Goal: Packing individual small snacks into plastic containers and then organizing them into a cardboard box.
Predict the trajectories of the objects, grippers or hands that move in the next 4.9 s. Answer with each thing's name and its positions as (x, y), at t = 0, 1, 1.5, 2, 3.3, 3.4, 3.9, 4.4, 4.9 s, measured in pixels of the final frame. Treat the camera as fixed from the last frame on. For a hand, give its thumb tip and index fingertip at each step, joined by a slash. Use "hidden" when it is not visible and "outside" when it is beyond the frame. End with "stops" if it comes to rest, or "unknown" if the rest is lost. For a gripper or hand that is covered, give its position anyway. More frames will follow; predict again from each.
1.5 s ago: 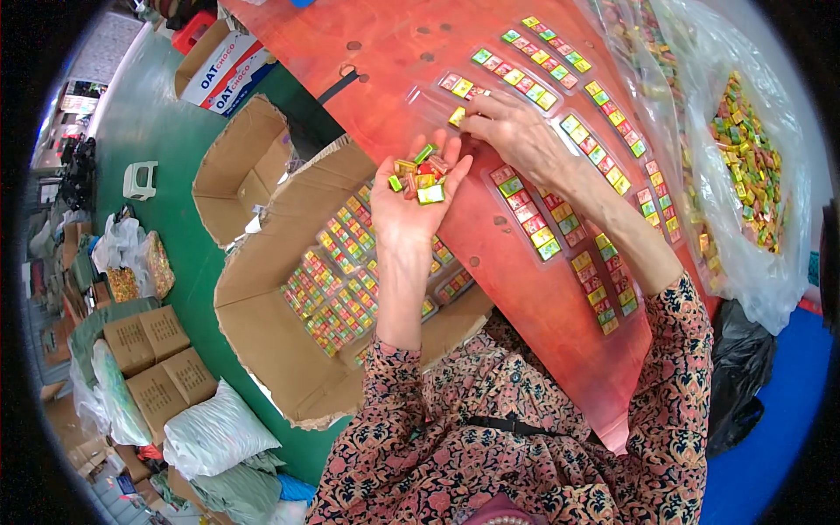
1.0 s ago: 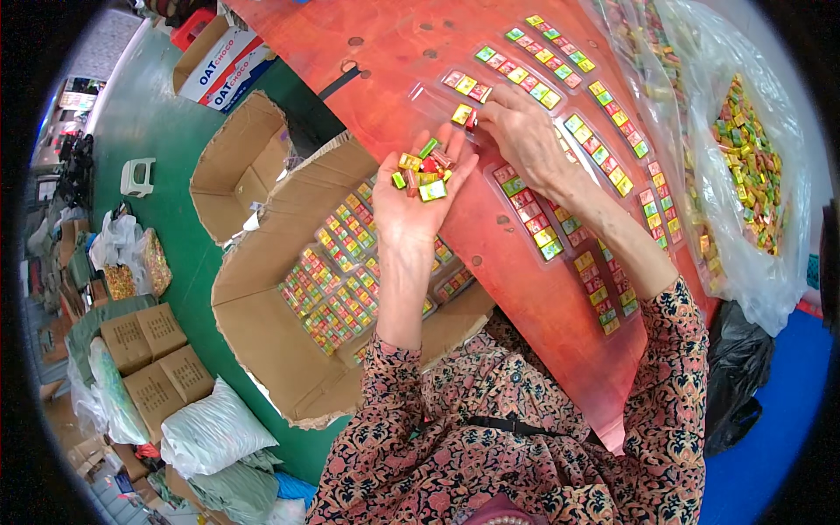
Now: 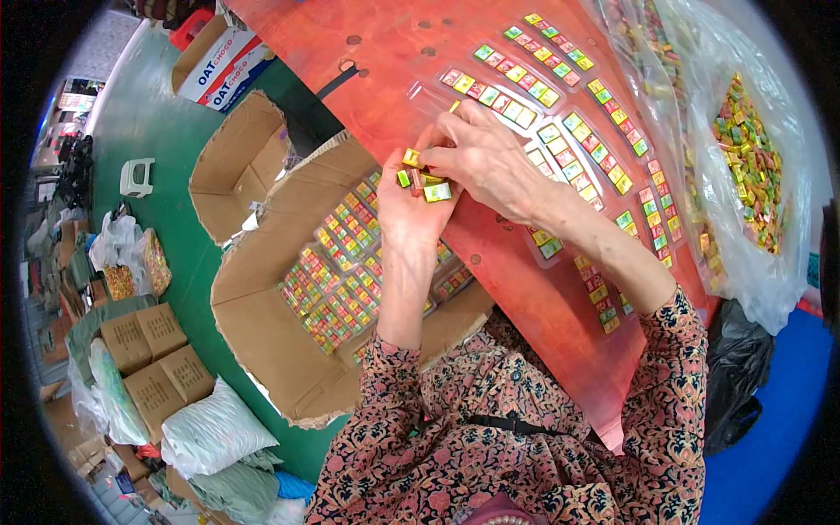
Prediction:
handful of wrapped candies: (423, 179) (428, 166) (427, 170) (432, 174) (405, 183) (399, 183) (396, 169) (394, 157) (392, 146)
green wrapped candy: (428, 144) (431, 141) (432, 143) (430, 102) stops
green wrapped candy: hidden hidden hidden hidden (473, 104) (483, 103) (480, 127) (471, 121) (472, 122)
left hand: (398, 153)/(424, 135) (399, 147)/(434, 125) (402, 146)/(427, 128) (404, 148)/(441, 127) (386, 140)/(406, 132) (384, 135)/(404, 129) (388, 100)/(391, 98) (387, 97)/(394, 99) (368, 111)/(412, 106)
right hand: (445, 166)/(433, 161) (447, 95)/(447, 90) (440, 137)/(437, 129) (432, 89)/(429, 80) (483, 110)/(472, 96) (491, 110)/(481, 97) (494, 119)/(492, 112) (487, 119)/(490, 117) (435, 134)/(433, 127)

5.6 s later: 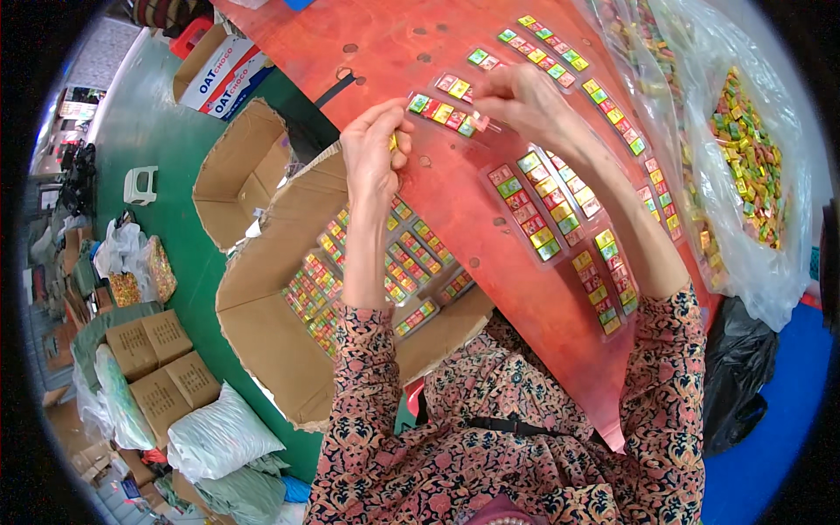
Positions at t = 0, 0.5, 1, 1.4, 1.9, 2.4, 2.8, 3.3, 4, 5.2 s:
handful of wrapped candies: (394, 142) hidden hidden hidden (395, 139) (401, 179) (394, 160) (400, 162) (410, 184) (457, 231)
pink wrapped candy: (479, 122) (486, 129) (485, 136) (490, 136) hidden hidden hidden hidden hidden hidden
left hand: (398, 107)/(410, 104) (411, 106)/(411, 98) (410, 109)/(412, 102) (405, 109)/(414, 106) (359, 109)/(405, 93) (369, 130)/(400, 123) (386, 128)/(407, 126) (395, 128)/(412, 123) (398, 153)/(425, 146) (453, 208)/(475, 198)
right hand: (480, 101)/(479, 95) (496, 117)/(496, 117) (496, 118)/(497, 115) (501, 110)/(500, 111) (424, 126)/(421, 117) (394, 149)/(396, 140) (426, 82)/(431, 78) (423, 93)/(427, 87) (452, 186)/(452, 172) (511, 344)/(514, 334)

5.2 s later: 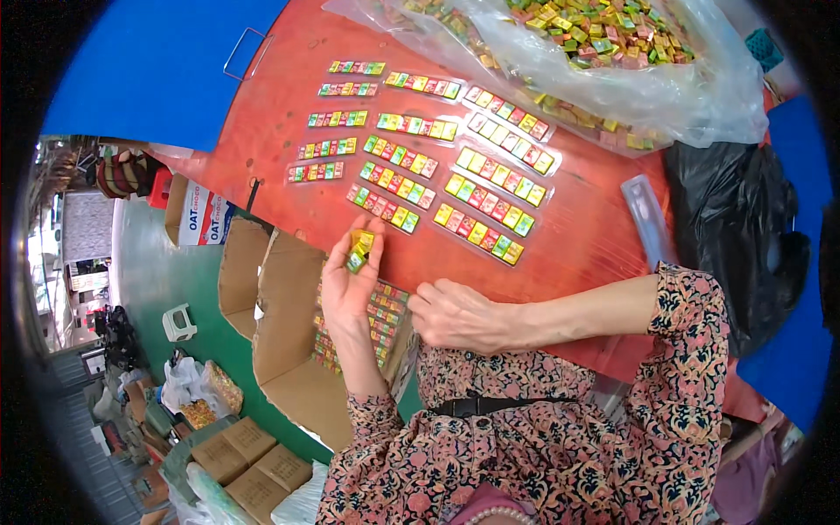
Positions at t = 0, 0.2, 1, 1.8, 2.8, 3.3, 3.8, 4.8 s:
handful of wrapped candies: (358, 251) (354, 243) (555, 14) hidden hidden hidden hidden hidden
clear tray of colorful candies: (505, 113) (505, 113) (505, 113) (505, 113) (502, 131) (514, 148) (514, 143) (486, 186)
left hand: (344, 236)/(361, 220) (334, 226)/(351, 210) outside (490, 257)/(487, 207) (471, 106)/(468, 94) (482, 128)/(477, 114) (480, 132)/(477, 115) (449, 163)/(442, 145)
right hand: (434, 323)/(432, 313) (450, 313)/(452, 303) (450, 296)/(449, 287) (530, 151)/(544, 148) (526, 136)/(534, 130) (540, 149)/(544, 137) (551, 151)/(551, 150) (520, 196)/(524, 193)

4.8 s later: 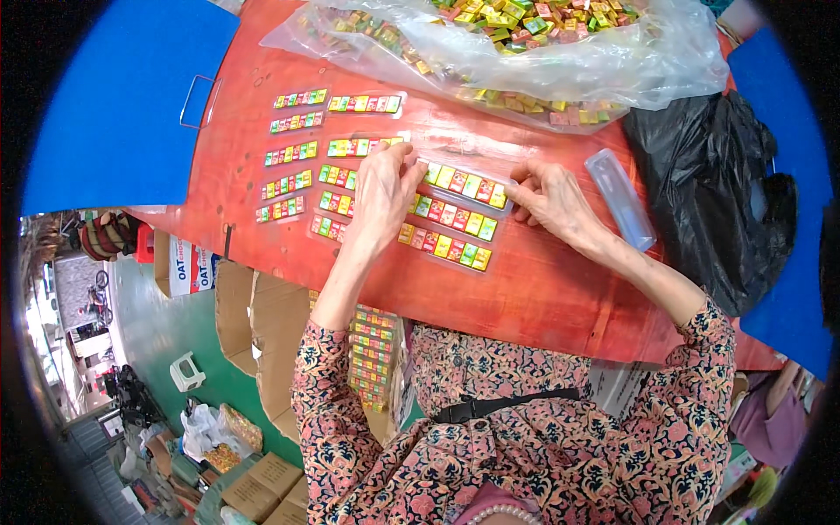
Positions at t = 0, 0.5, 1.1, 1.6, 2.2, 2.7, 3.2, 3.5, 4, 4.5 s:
clear tray of colorful candies: (465, 185) (477, 160) (449, 213) (474, 199) (447, 229) (444, 229) (461, 226) (468, 224) (465, 225) (414, 281)
clear tray of colorful candies: (462, 196) (477, 176) hidden hidden hidden hidden hidden hidden hidden hidden
clear tray of colorful candies: (453, 217) (453, 217) (453, 217) (475, 214) hidden hidden hidden hidden hidden hidden
left hand: (419, 164)/(407, 145) (431, 140)/(425, 132) (408, 192)/(406, 183) (431, 180)/(424, 172) (415, 209)/(406, 203) (438, 248)/(453, 195) (455, 269)/(451, 205) (461, 263)/(454, 216) (460, 246)/(456, 220) (439, 283)/(428, 268)
right hand: (508, 187)/(514, 181) (524, 160)/(525, 153) (500, 214)/(505, 211) (519, 198)/(522, 193) (502, 233)/(504, 231) (476, 280)/(476, 198) (515, 248)/(492, 170) (512, 249)/(497, 198) (511, 241)/(496, 198) (502, 258)/(476, 211)

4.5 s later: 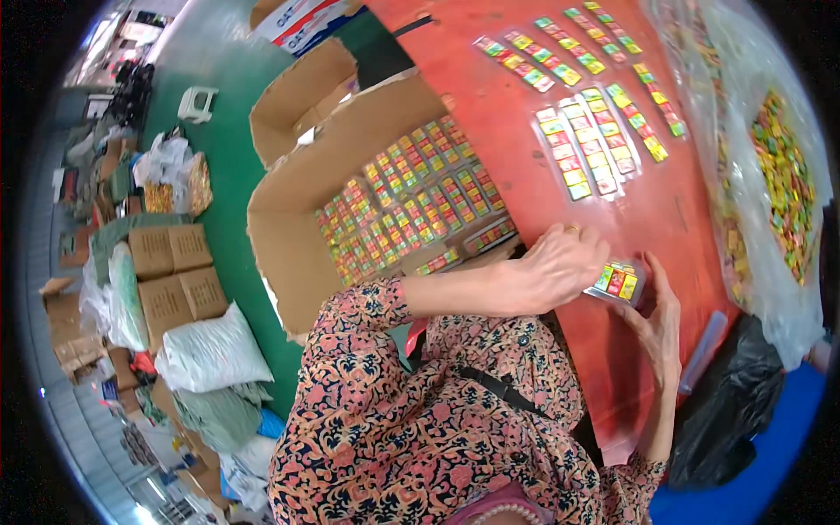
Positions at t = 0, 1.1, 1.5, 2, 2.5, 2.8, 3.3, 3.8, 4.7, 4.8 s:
clear tray of colorful candies: (612, 281) (326, 193) (337, 186) (331, 182) (340, 189) (336, 189) (336, 189) hidden hidden hidden
left hand: (575, 271)/(584, 254) (362, 212)/(353, 222) (366, 212)/(353, 219) (364, 202)/(353, 206) (344, 201)/(350, 203) (346, 203)/(350, 207) (338, 198)/(343, 203) (455, 129)/(464, 124) (534, 141)/(538, 135) (535, 140)/(538, 135)
right hand: (624, 305)/(644, 257) (648, 287)/(653, 272) (653, 288)/(656, 274) (655, 291)/(659, 278) (656, 291)/(658, 278) (653, 289)/(655, 276) (646, 283)/(648, 271) (666, 189)/(667, 182) (667, 114)/(670, 115) (669, 112)/(671, 113)

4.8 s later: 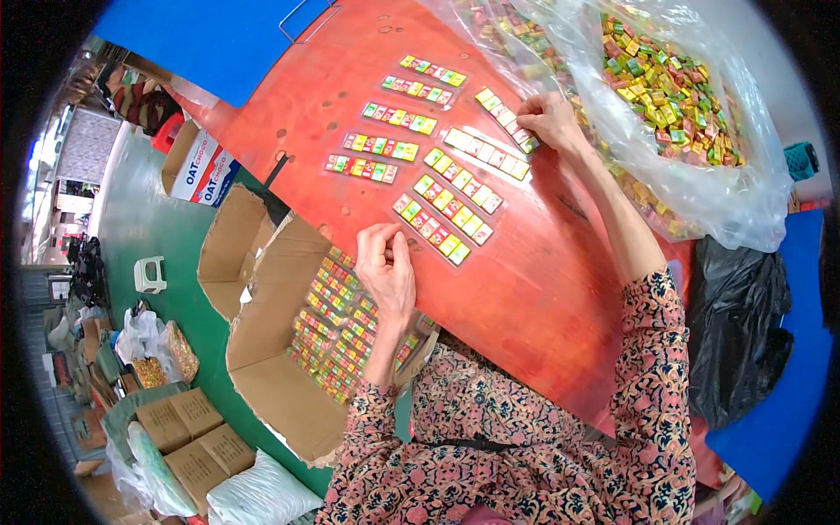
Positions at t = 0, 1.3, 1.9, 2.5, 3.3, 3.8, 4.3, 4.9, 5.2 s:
clear tray of colorful candies: (507, 119) (510, 169) (457, 170) (503, 173) (501, 169) (488, 175) (471, 204) (424, 208) (416, 214)
clear tray of colorful candies: (487, 154) (508, 177) hidden hidden hidden hidden hidden hidden hidden
clear tray of colorful candies: (463, 180) (463, 180) (463, 180) (496, 184) hidden hidden hidden hidden hidden
clear tray of colorful candies: (453, 210) (453, 210) (453, 210) (453, 210) (453, 210) (453, 210) (453, 210) (418, 227) hidden
left hand: (400, 235)/(401, 228) (394, 221)/(394, 214) (426, 154)/(419, 144) (451, 153)/(444, 142) (479, 146)/(471, 135) (464, 148)/(460, 137) (451, 172)/(445, 163) (402, 177)/(405, 167) (393, 191)/(396, 182)
right hand: (518, 120)/(522, 119) (522, 171)/(532, 172) (471, 177)/(487, 175) (512, 187)/(520, 181) (515, 212)/(527, 171) (501, 216)/(512, 166) (494, 256)/(498, 192) (455, 254)/(457, 187) (456, 255)/(445, 199)

